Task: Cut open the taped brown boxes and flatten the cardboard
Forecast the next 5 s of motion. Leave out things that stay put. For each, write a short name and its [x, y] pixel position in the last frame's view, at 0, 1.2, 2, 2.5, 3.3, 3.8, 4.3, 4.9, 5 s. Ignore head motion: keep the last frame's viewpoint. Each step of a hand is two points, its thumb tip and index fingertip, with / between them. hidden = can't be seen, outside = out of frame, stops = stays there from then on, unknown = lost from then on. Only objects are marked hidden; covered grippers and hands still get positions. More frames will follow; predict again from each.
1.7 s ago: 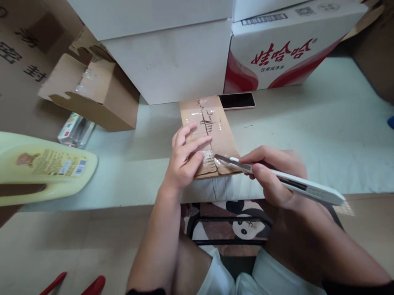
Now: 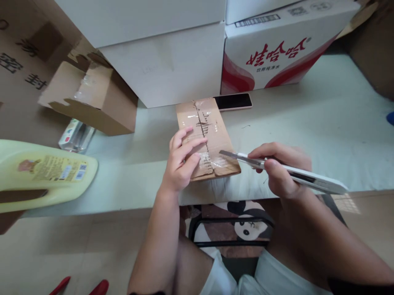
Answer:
small taped brown cardboard box: [207, 139] [207, 140] [201, 139] [193, 137] stops
white utility knife: [286, 173] [236, 174] [231, 172] [232, 166] stops
left hand: [195, 153]/[206, 142] [196, 153]/[205, 143] [186, 155]/[195, 144] [155, 141]/[168, 145] [172, 149]/[164, 144] [172, 146]/[170, 145] stops
right hand: [262, 159]/[248, 165] [231, 161]/[225, 159] [230, 162]/[224, 160] [224, 165]/[216, 148] [221, 171]/[219, 138] [219, 169]/[217, 142] [220, 170]/[217, 144] stops

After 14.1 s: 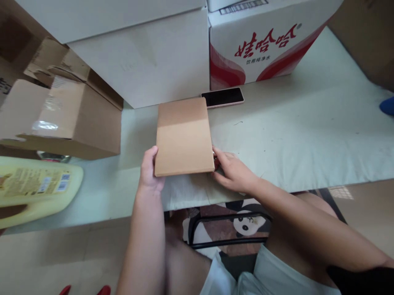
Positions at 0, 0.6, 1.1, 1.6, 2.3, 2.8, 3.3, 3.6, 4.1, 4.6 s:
small taped brown cardboard box: [184, 138] [184, 137] [184, 137] [184, 137] [186, 138] [182, 136] [181, 130] [179, 139] [180, 139] [188, 146]
left hand: [155, 145]/[165, 147] [155, 145]/[165, 146] [155, 145]/[165, 146] [156, 144]/[166, 147] [163, 147]/[171, 148] [158, 147]/[165, 149] [155, 151]/[161, 148] [178, 164]/[174, 156] [156, 151]/[169, 156] [163, 150]/[163, 137]
right hand: [214, 173]/[206, 147] [214, 172]/[206, 146] [214, 172]/[206, 146] [214, 172]/[206, 146] [214, 171]/[207, 146] [214, 169]/[207, 143] [212, 170]/[200, 155] [213, 169]/[204, 146] [215, 173]/[202, 154] [220, 170]/[210, 164]

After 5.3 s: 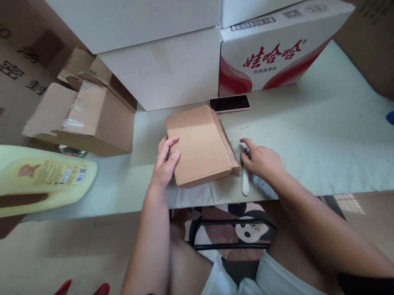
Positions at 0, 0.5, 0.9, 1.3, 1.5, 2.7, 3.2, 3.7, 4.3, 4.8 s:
small taped brown cardboard box: [201, 146] [203, 146] [206, 144] [205, 143] [206, 144] [203, 148] [198, 159] [202, 161] [213, 161] [202, 147]
white utility knife: [244, 170] [261, 172] [258, 165] [249, 158] [261, 141] [262, 157] [265, 159] [271, 157] [279, 153] [280, 150]
left hand: [179, 151]/[177, 140] [179, 150]/[177, 139] [182, 148]/[181, 137] [183, 148]/[182, 138] [182, 149]/[181, 138] [163, 141]/[163, 129] [164, 145]/[158, 141] [152, 142]/[156, 153] [171, 151]/[170, 158] [165, 146]/[160, 148]
right hand: [245, 153]/[242, 144] [243, 152]/[244, 153] [244, 149]/[246, 145] [250, 157]/[249, 136] [247, 147]/[253, 133] [235, 158]/[236, 145] [241, 146]/[243, 139] [247, 145]/[245, 138] [253, 139]/[253, 135] [259, 136]/[257, 133]

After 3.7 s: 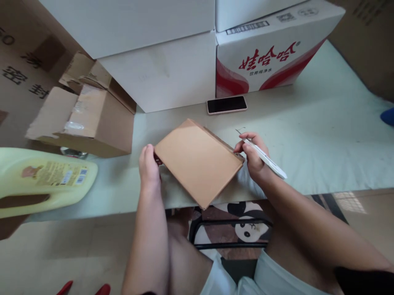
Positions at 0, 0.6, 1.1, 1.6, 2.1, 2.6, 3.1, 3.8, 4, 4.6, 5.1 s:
small taped brown cardboard box: [198, 161] [209, 162] [198, 148] [190, 134] [192, 134] [194, 133] [194, 134] [209, 131] [208, 132] [208, 131] [192, 125]
white utility knife: [264, 157] [272, 153] [273, 150] [262, 153] [263, 160] [259, 164] [252, 178] [234, 184] [229, 183] [227, 171] [245, 159]
left hand: [150, 143]/[154, 154] [168, 152]/[167, 159] [162, 148]/[158, 149] [162, 146]/[156, 150] [164, 146]/[159, 149] [165, 146]/[160, 149] [166, 146]/[162, 150] [181, 149]/[177, 155] [181, 148]/[177, 154] [180, 147]/[176, 153] [171, 147]/[166, 156]
right hand: [242, 145]/[240, 139] [248, 140]/[248, 136] [254, 137]/[252, 133] [241, 144]/[238, 140] [239, 147]/[234, 146] [238, 155]/[246, 147] [232, 167]/[240, 164] [214, 177]/[217, 172] [210, 178]/[213, 178] [210, 170]/[207, 167] [225, 152]/[221, 153]

